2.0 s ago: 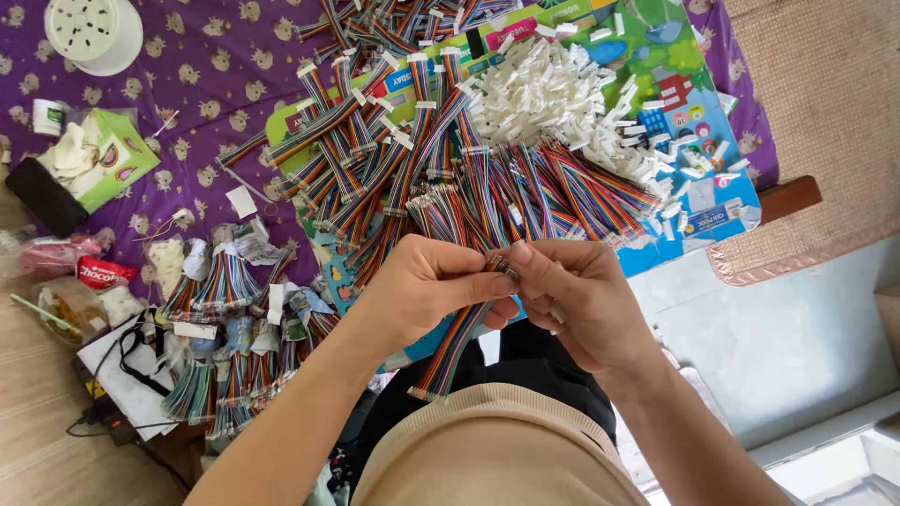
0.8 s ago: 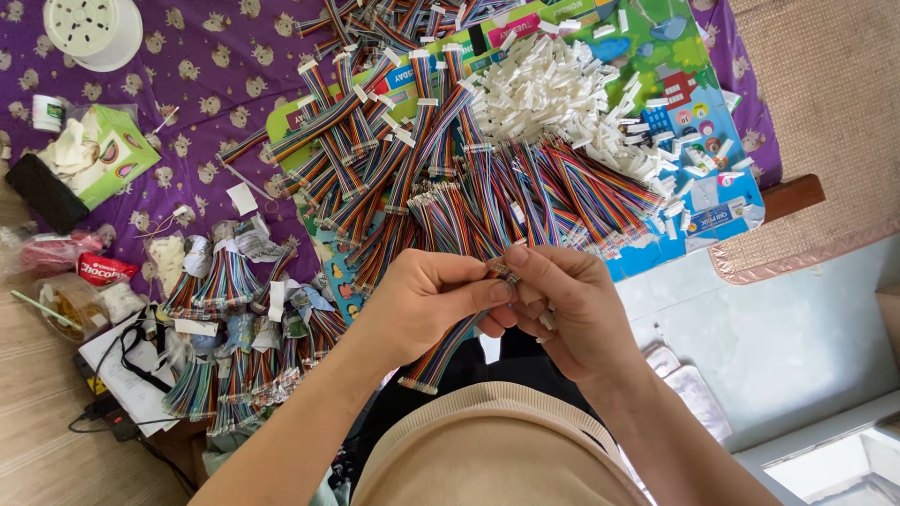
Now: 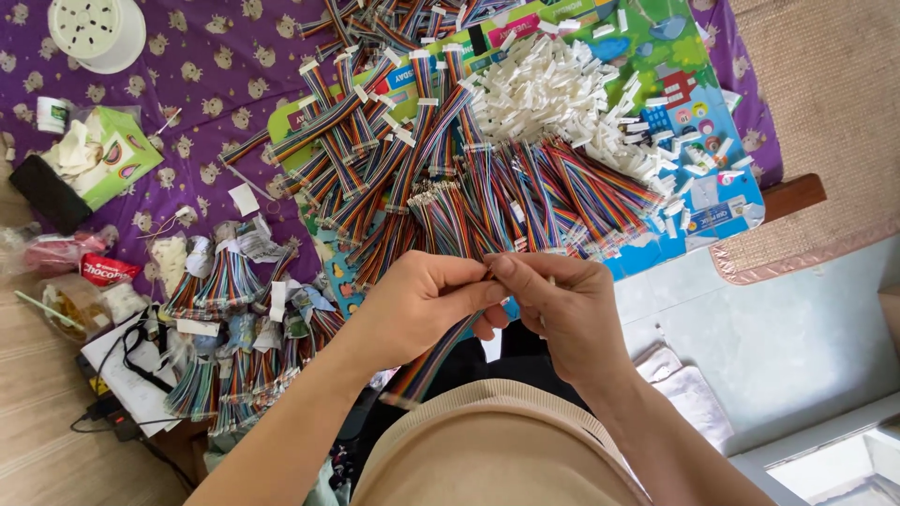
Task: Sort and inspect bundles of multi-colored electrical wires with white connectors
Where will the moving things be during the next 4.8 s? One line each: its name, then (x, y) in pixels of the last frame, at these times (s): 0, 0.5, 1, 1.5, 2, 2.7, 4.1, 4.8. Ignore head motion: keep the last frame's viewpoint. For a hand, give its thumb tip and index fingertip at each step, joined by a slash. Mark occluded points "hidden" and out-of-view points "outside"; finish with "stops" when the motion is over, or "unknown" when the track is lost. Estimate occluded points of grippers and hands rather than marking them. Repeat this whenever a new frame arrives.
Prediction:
rainbow ribbon cable: (444, 344) (443, 332) (442, 346) (416, 348) (407, 338) (398, 334) (400, 337) (409, 342)
handful of white connectors: (546, 316) (548, 312) (542, 334) (569, 337) (567, 324) (555, 320) (556, 323) (552, 309)
white plastic connector: hidden hidden (507, 293) (510, 310) (504, 314) (494, 315) (498, 316) (499, 308)
left hand: (501, 290)/(507, 312) (496, 289)/(499, 299) (504, 314)/(503, 320) (490, 337)/(487, 344) (483, 329)/(487, 339) (475, 337)/(478, 344) (477, 327)/(482, 338) (487, 323)/(489, 342)
right hand: (502, 263)/(494, 261) (548, 272)/(487, 246) (503, 295)/(482, 278) (517, 311)/(498, 296) (512, 322)/(498, 302) (500, 318)/(492, 305) (504, 320)/(496, 309) (504, 310)/(498, 304)

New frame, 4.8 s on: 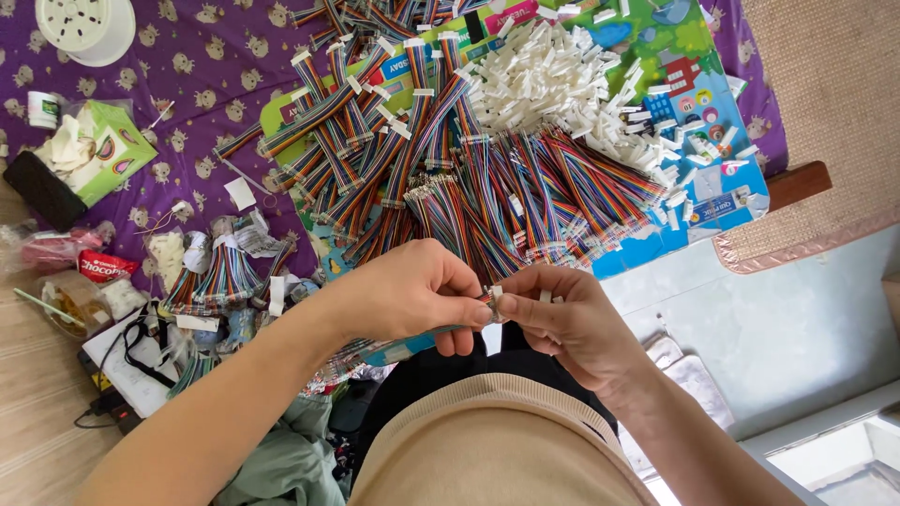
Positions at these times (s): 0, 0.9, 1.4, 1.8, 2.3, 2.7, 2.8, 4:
rainbow ribbon cable: (405, 337) (400, 335) (416, 323) (413, 329) (410, 333) (409, 343) (406, 345) (418, 337)
left hand: (483, 318)/(486, 337) (472, 323)/(477, 341) (473, 301)/(480, 336) (471, 314)/(472, 344) (479, 307)/(470, 332) (465, 317)/(474, 338) (464, 322)/(472, 347) (474, 301)/(471, 325)

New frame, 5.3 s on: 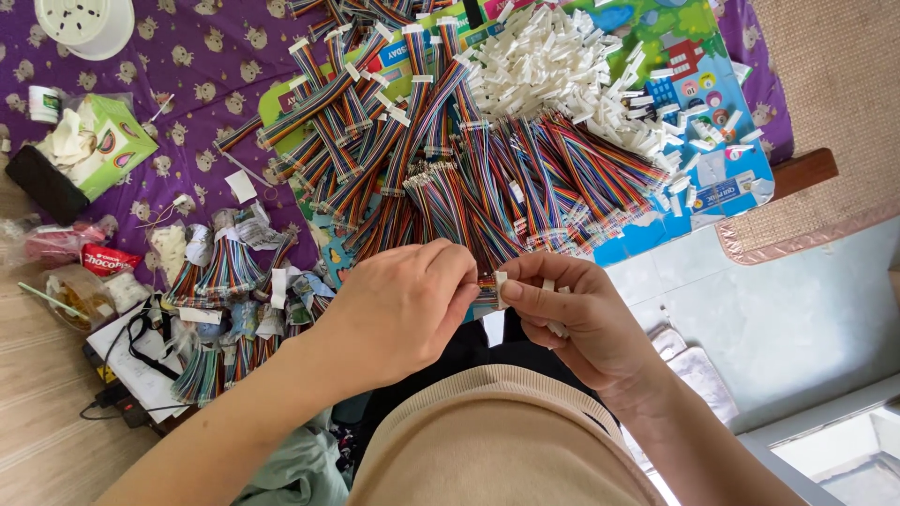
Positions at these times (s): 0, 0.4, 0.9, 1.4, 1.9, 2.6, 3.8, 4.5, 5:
rainbow ribbon cable: (422, 306) (431, 288) (433, 294) (432, 297) (429, 301) (420, 306) (327, 77) hidden hidden
handful of white connectors: (555, 309) (559, 308) (564, 307) (560, 305) (558, 305) (552, 287) hidden hidden hidden
white plastic connector: (501, 288) (507, 285) (512, 283) (507, 286) (505, 285) (498, 279) (375, 18) hidden hidden
left hand: (472, 286)/(460, 289) (478, 274)/(469, 280) (479, 269)/(482, 276) (483, 281)/(461, 291) (489, 285)/(459, 292) (484, 283)/(465, 319) (444, 221)/(435, 220) (480, 279)/(447, 281) (474, 247)/(475, 250)
right hand: (505, 292)/(494, 280) (510, 286)/(501, 276) (518, 287)/(506, 276) (511, 288)/(504, 278) (509, 287)/(503, 279) (501, 285)/(497, 272) (522, 234)/(520, 253) (494, 262)/(489, 262) (481, 279)/(471, 284)

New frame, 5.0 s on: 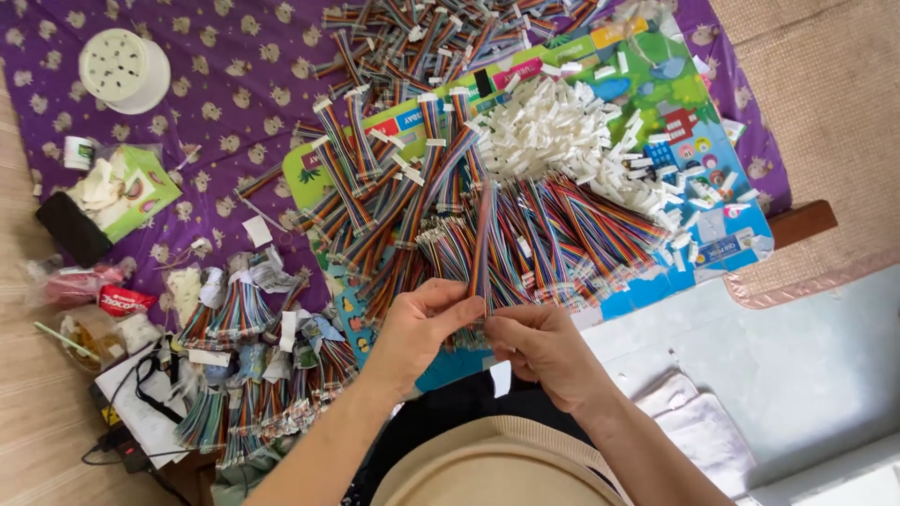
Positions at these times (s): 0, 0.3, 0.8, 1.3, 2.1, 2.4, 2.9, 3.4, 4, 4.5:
rainbow ribbon cable: (481, 256) (469, 266) (477, 355) (467, 355) (478, 346) (467, 334) (456, 337) (444, 337) (440, 327) (432, 352)
handful of white connectors: hidden hidden hidden (572, 351) (538, 318) (537, 315) (556, 340) (558, 345) (580, 361) (578, 351)
white plastic connector: hidden hidden hidden hidden hidden hidden (516, 307) (519, 317) (524, 316) (520, 331)
left hand: (486, 301)/(487, 302) (491, 294)/(505, 296) (515, 325)/(522, 328) (519, 317)/(523, 321) (517, 314)/(524, 315) (502, 307)/(509, 308) (503, 323)/(509, 319) (503, 331)/(511, 328) (496, 312)/(503, 313) (499, 353)/(500, 361)
right hand: (492, 328)/(482, 333) (488, 348)/(494, 364) (535, 270)/(512, 314) (533, 280)/(503, 293) (520, 271)/(503, 265) (519, 265)/(504, 266) (512, 325)/(497, 301) (518, 332)/(498, 305) (538, 325)/(521, 296) (529, 338)/(515, 319)

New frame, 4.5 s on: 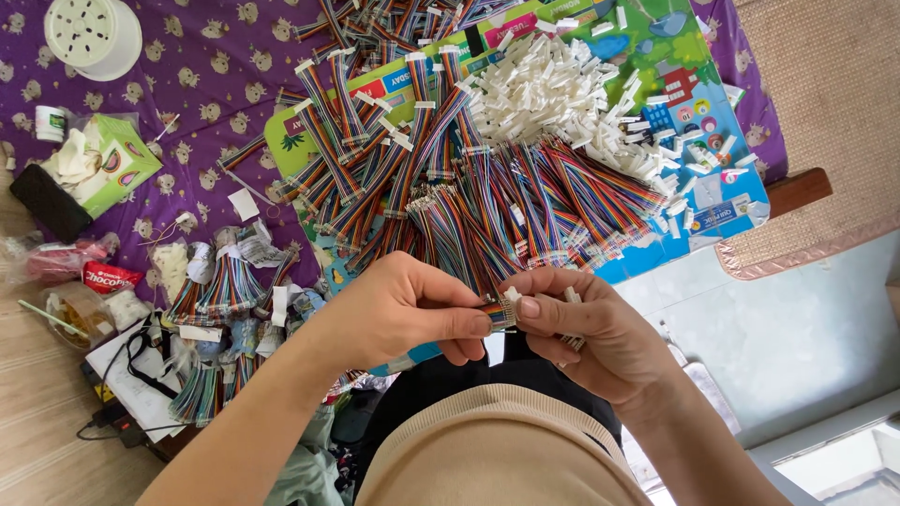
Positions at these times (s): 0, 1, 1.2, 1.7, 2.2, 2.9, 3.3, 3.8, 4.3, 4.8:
rainbow ribbon cable: (422, 326) (427, 320) (426, 318) (425, 323) (426, 323) (424, 321) (421, 325) (436, 302) (433, 302) (358, 143)
handful of white connectors: (571, 323) (582, 325) (581, 324) (581, 309) (582, 327) (554, 308) (550, 315) (562, 297) (555, 303) hidden
white plastic connector: (512, 304) (518, 302) (515, 300) (520, 308) (517, 312) (504, 295) (500, 308) (506, 287) (498, 285) (380, 102)
left hand: (491, 326)/(492, 334) (493, 318)/(492, 336) (490, 318)/(488, 332) (489, 319)/(486, 338) (494, 324)/(485, 343) (489, 305)/(474, 335) (479, 320)/(472, 350) (482, 294)/(470, 319) (487, 297)/(473, 320) (415, 172)/(414, 130)
right hand: (521, 310)/(507, 292) (528, 309)/(516, 289) (525, 306)/(513, 286) (525, 314)/(515, 301) (524, 320)/(514, 307) (503, 307)/(505, 293) (495, 320)/(498, 315) (505, 301)/(502, 285) (500, 304)/(493, 291) (694, 265)/(607, 281)

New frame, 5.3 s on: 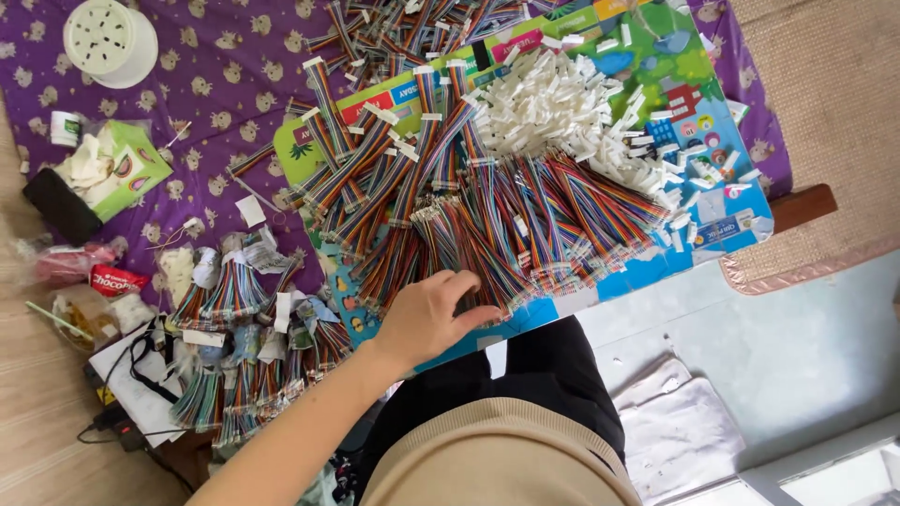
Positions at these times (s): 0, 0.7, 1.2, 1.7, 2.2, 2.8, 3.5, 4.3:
rainbow ribbon cable: (467, 261) (446, 238) (442, 295) (464, 361) (469, 363) (457, 365) (451, 344) (442, 326)
handful of white connectors: hidden (543, 331) (561, 317) (583, 300) (574, 304) (564, 331) (549, 346) (538, 324)
left hand: (498, 314)/(476, 293) (490, 313)/(505, 295) (439, 236)/(458, 227) (512, 331)/(519, 327) (513, 340)/(522, 341) (515, 332)/(515, 333) (506, 313)/(507, 316) (489, 306)/(495, 307)
right hand: (674, 312)/(603, 334) (484, 317)/(512, 355) (488, 367)/(464, 349) (507, 287)/(494, 288) (505, 276)/(481, 289) (512, 280)/(496, 299) (546, 264)/(509, 281) (516, 281)/(493, 271)

